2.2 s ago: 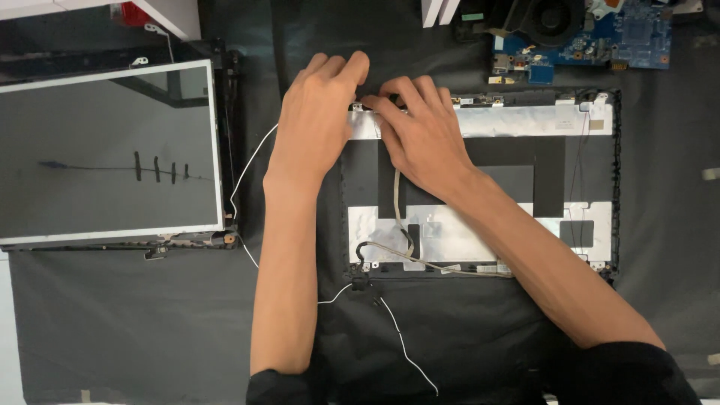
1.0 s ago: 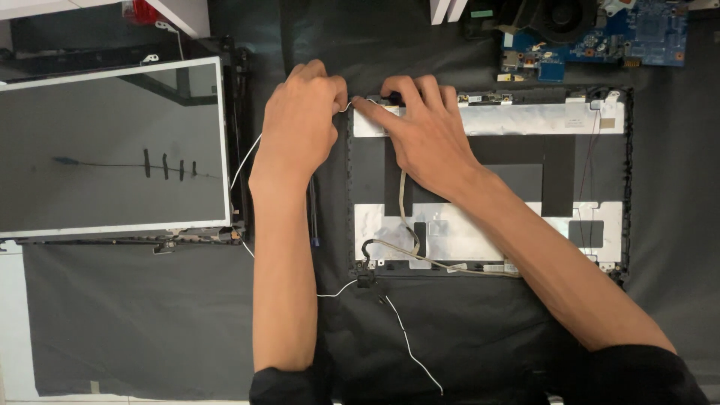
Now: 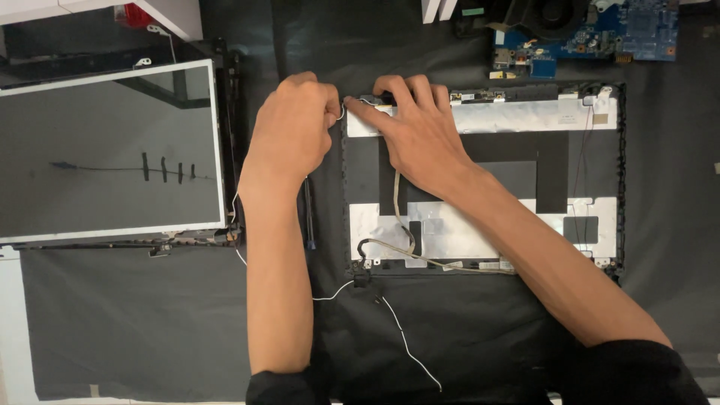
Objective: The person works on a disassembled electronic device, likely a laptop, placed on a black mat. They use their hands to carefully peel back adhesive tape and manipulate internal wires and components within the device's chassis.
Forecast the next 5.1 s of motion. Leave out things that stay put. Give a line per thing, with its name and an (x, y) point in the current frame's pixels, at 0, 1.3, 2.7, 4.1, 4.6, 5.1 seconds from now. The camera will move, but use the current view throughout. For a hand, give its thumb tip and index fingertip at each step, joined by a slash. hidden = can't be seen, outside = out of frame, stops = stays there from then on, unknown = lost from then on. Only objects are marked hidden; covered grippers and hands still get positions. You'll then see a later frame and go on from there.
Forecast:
thin white antenna wire: (238, 252) (239, 253) (238, 258) (309, 290) (232, 257) (235, 258)
left hand: (323, 115)/(329, 114) (320, 138)/(334, 123) (307, 137)/(322, 122) (302, 119)/(308, 120) (325, 136)/(329, 130) (325, 141)/(329, 134)
right hand: (392, 128)/(349, 101) (396, 133)/(352, 113) (395, 133)/(354, 101) (394, 133)/(349, 112) (391, 132)/(351, 121) (397, 137)/(352, 123)

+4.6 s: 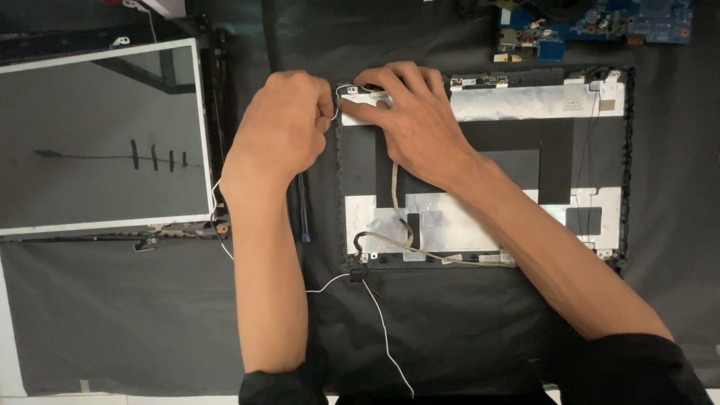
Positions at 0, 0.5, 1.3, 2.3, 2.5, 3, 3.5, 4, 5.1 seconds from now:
thin white antenna wire: (225, 250) (228, 251) (314, 292) (298, 293) (293, 293) (294, 313) (294, 316) (293, 315) (293, 306)
left hand: (318, 122)/(323, 116) (319, 127)/(323, 120) (322, 118)/(329, 114) (306, 148)/(322, 138) (310, 141)/(326, 135) (316, 166)/(329, 151) (323, 164)/(327, 159) (321, 174)/(323, 167) (318, 193)/(331, 177)
right hand: (387, 118)/(346, 106) (394, 123)/(347, 109) (395, 124)/(347, 102) (382, 120)/(342, 103) (368, 136)/(340, 129) (363, 148)/(339, 138) (364, 152)/(339, 144) (366, 159)/(343, 156) (358, 165)/(344, 160)

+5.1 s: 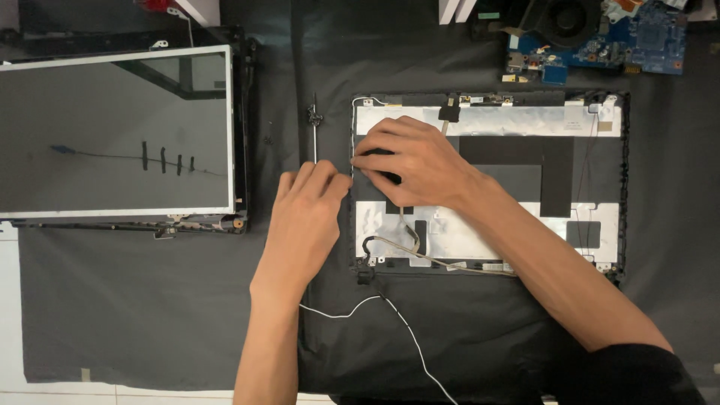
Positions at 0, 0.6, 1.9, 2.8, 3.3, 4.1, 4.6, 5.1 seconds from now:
thin white antenna wire: (304, 306) (312, 302) (303, 310) (317, 302) (322, 291) (323, 298) (324, 297) (316, 287)
left hand: (332, 198)/(345, 183) (342, 199)/(357, 179) (346, 212)/(346, 206) (346, 215)/(346, 204) (332, 220)/(341, 214) (327, 233)/(346, 216) (327, 230)/(341, 217) (327, 227)/(326, 228)
right hand: (371, 173)/(358, 167) (369, 176)/(358, 168) (360, 190)/(361, 166) (359, 192)/(361, 166) (363, 205)/(361, 163) (357, 209)/(349, 160) stops

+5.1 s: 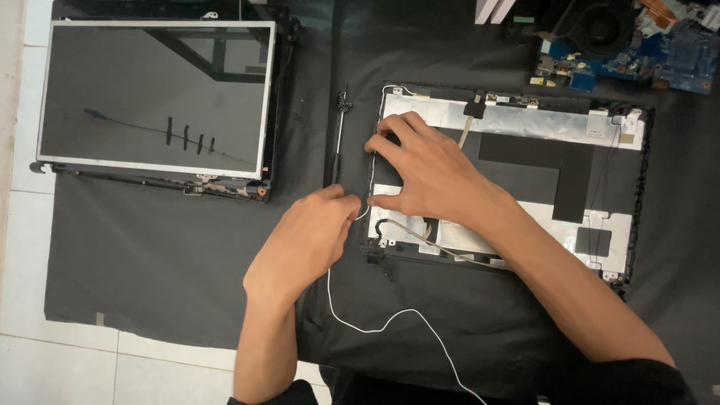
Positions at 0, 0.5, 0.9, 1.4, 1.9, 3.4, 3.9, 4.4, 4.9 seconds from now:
thin white antenna wire: (330, 275) (330, 288) (319, 292) (318, 294) (317, 293) (335, 334) (327, 330) (337, 327) (327, 330)
left hand: (348, 216)/(347, 217) (347, 228)/(358, 221) (346, 232)/(352, 233) (361, 222)/(363, 215) (360, 229)/(362, 222) (346, 265)/(360, 247) (356, 254)/(356, 246) (347, 260)/(361, 239) (359, 249)/(365, 242)
right hand: (375, 205)/(375, 152) (376, 203)/(373, 150) (379, 201)/(370, 147) (376, 207)/(369, 146) (376, 207)/(369, 145) (366, 237)/(354, 148) (373, 234)/(359, 147) (404, 249)/(378, 221) (349, 331)/(362, 294)

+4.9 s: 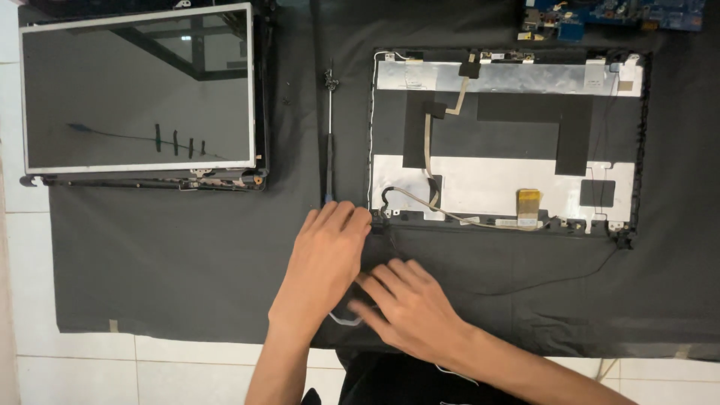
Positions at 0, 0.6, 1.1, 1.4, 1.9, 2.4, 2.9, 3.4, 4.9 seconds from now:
thin white antenna wire: (333, 316) (334, 302) (334, 304) (337, 308) (352, 275) (359, 276) (403, 228) (418, 245) (419, 252)
left hand: (355, 233)/(360, 226) (349, 243)/(365, 222) (360, 231)/(365, 225) (358, 233)/(361, 224) (348, 239)/(365, 219) (350, 236)/(364, 226) (347, 243)/(366, 222) (351, 246)/(370, 223) (363, 249)/(375, 224)
right hand: (355, 314)/(364, 276) (383, 246)/(384, 226) (384, 246)/(383, 226) (352, 303)/(379, 272) (369, 291)/(372, 283) (376, 271)/(363, 251) (385, 204)/(388, 198) (376, 229)/(385, 218) (391, 228)/(393, 217)

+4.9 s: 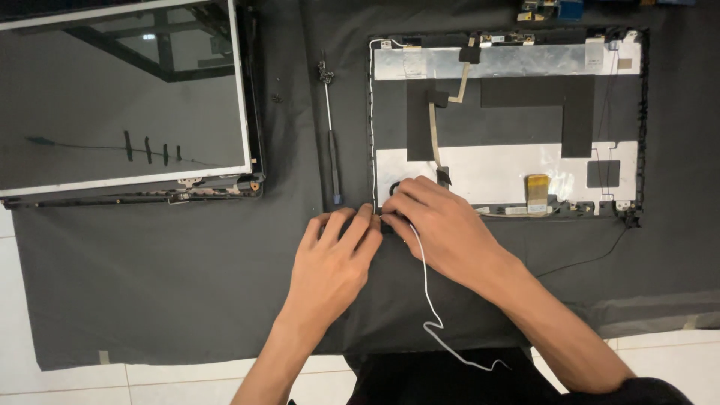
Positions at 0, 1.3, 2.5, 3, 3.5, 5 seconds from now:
thin white antenna wire: (421, 245) (436, 260) (445, 255) (447, 270) (446, 264) (434, 272)
left hand: (363, 247)/(373, 220) (361, 247)/(380, 219) stops
right hand: (390, 223)/(392, 212) (412, 233)/(398, 219) (414, 236)/(411, 219) (417, 242)/(412, 228) (412, 233)/(410, 222) (413, 236)/(401, 222)

